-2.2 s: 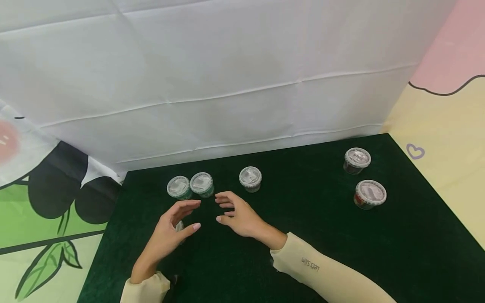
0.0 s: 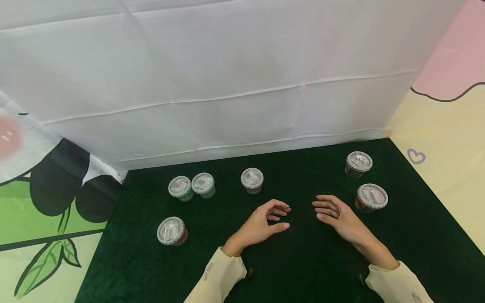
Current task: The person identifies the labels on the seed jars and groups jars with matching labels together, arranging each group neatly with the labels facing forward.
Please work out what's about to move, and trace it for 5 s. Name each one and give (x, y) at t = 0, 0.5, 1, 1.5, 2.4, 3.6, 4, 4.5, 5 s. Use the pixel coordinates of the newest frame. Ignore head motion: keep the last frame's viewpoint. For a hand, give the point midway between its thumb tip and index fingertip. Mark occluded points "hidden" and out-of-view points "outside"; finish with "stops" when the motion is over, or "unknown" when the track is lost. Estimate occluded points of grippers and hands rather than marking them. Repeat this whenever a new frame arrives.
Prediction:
red-labeled seed jar with clear lid: (371, 198) (371, 198) (371, 198) (371, 198) (370, 198) (332, 204) (314, 208) (300, 213) (289, 214)
left hand: (282, 214) (300, 212) (318, 209) (329, 205) (353, 205) (314, 198) (301, 202) (288, 206) (277, 206)
right hand: (309, 203) (324, 210) (346, 216) (371, 215) (370, 197) (330, 197) (314, 200) (299, 204) (288, 205)

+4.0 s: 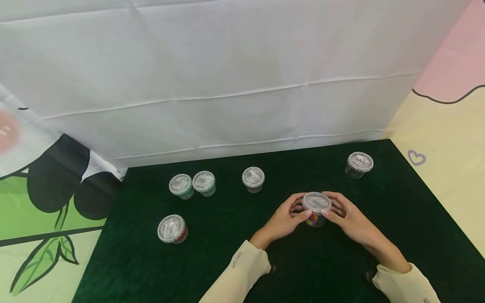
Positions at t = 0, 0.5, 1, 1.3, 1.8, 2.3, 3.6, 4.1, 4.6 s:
red-labeled seed jar with clear lid: (316, 207) (302, 212) (291, 213) (284, 213) (279, 209) (277, 213) (275, 219) stops
left hand: (302, 201) (289, 205) (279, 205) (272, 204) (267, 202) (264, 204) (262, 206) stops
right hand: (315, 199) (300, 204) (289, 204) (282, 204) (277, 202) (276, 203) (274, 206) stops

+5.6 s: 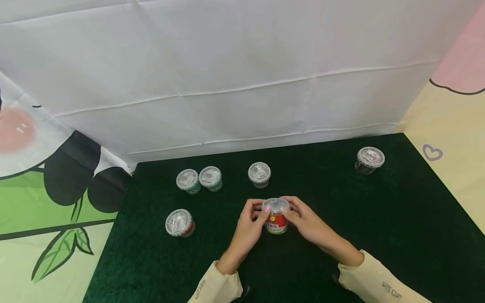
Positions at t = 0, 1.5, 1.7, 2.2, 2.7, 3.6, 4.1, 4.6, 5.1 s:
red-labeled seed jar with clear lid: (276, 215) (240, 215) (234, 216) (223, 217) (214, 217) (206, 221) stops
left hand: (261, 203) (228, 207) (222, 209) (213, 213) (204, 214) (199, 220) (211, 214) (233, 212) (254, 212)
right hand: (273, 202) (239, 205) (232, 206) (221, 210) (211, 211) (204, 217) (220, 211) (248, 202) (270, 199)

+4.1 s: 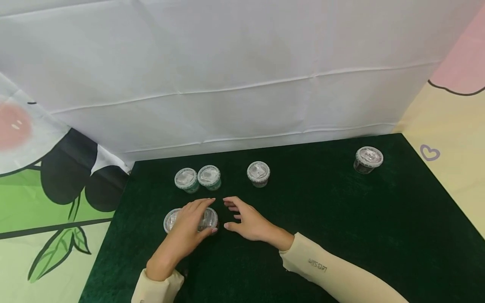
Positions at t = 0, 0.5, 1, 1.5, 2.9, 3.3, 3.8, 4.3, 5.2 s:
left hand: (210, 213) (232, 211) (253, 211) (269, 211) (319, 190) (327, 182) (339, 173) (344, 164) (350, 158)
right hand: (219, 210) (247, 202) (269, 198) (294, 191) (353, 177) (367, 172) (369, 166) (370, 161) (364, 158)

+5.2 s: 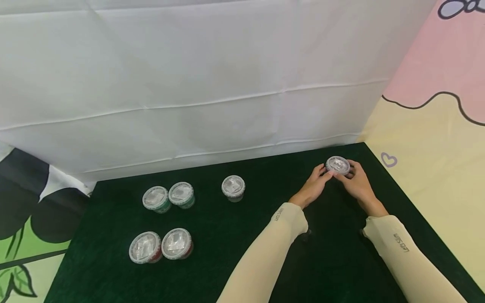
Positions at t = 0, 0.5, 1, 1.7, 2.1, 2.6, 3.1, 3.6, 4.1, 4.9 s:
purple-labeled seed jar with clear lid: (337, 167) (334, 170) (316, 181) (292, 197) (280, 204) (268, 213) (255, 222) (246, 226) stops
left hand: (321, 167) (317, 170) (300, 176) (279, 192) (268, 199) (256, 210) (243, 219) (234, 221) (230, 221) (228, 221)
right hand: (333, 166) (331, 168) (313, 177) (289, 192) (278, 198) (266, 208) (252, 217) (243, 220) stops

